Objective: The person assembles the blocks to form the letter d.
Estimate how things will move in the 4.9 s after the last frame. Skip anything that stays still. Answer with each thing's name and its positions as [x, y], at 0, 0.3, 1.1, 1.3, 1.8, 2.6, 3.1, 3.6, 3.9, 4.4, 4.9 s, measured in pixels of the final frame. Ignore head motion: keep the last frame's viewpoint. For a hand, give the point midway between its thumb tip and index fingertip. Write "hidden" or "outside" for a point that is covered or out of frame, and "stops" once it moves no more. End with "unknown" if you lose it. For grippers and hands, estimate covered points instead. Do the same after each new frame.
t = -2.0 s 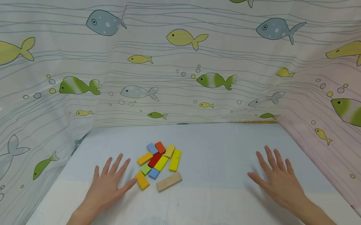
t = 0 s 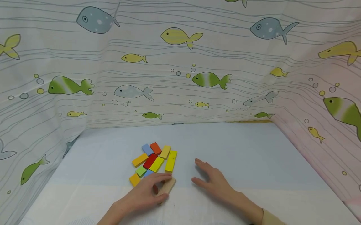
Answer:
long plain wooden block: [167, 187] [165, 191] [164, 193] [165, 192] [167, 193] [182, 196] [191, 196] [201, 196] [207, 196] [214, 198] [216, 195]
long yellow block: [171, 161] [171, 161] [171, 161] [171, 161] [174, 161] [187, 163] [195, 164] [203, 165] [208, 165] [213, 165] [215, 166]
left hand: [167, 188] [164, 191] [160, 193] [160, 193] [164, 193] [179, 196] [188, 197] [198, 198] [203, 199] [211, 200] [213, 199]
right hand: [190, 170] [182, 169] [170, 163] [169, 162] [173, 163] [185, 164] [194, 165] [202, 167] [206, 167] [212, 167] [214, 167]

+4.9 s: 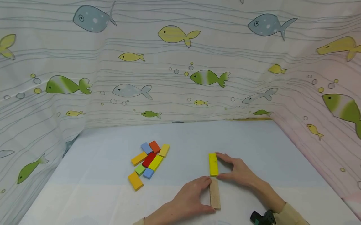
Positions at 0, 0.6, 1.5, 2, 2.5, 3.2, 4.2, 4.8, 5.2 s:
right hand: [212, 165] [213, 166] [211, 171] [211, 176] stops

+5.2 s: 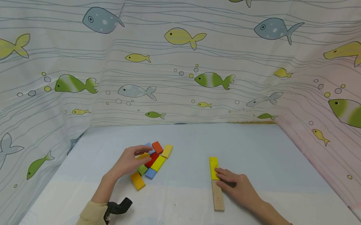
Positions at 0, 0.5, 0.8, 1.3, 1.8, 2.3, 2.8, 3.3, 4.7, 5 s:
orange block: [143, 157] [143, 157] [143, 157] [141, 156] [140, 156] [141, 156] [141, 157] [142, 156] [149, 150] [152, 151]
left hand: [147, 155] [142, 155] [141, 156] [138, 155] [137, 157] [137, 158] [137, 158] [137, 157] [143, 152] [147, 152]

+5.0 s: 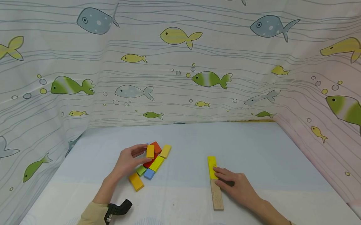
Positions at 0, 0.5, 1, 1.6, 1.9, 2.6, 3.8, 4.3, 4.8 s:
orange block: [150, 152] [170, 154] [190, 155] [204, 152] [208, 151] stops
left hand: [145, 153] [165, 156] [186, 156] [201, 153] [204, 151] [207, 150] [205, 149] stops

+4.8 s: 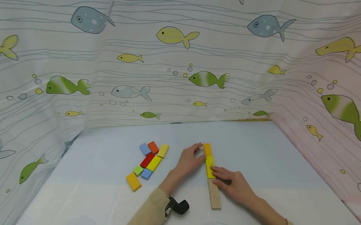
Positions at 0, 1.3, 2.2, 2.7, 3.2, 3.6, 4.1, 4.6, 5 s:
left hand: [201, 151] [163, 162] [146, 161] [145, 161] [147, 162] [147, 162] [146, 162] stops

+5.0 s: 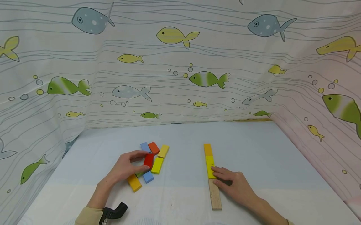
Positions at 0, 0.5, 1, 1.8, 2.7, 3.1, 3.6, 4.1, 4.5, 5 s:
dark red block: [148, 161] [149, 158] [158, 159] [187, 155] [202, 140] [204, 138] stops
left hand: [144, 161] [145, 159] [154, 160] [184, 155] [199, 140] [201, 137] stops

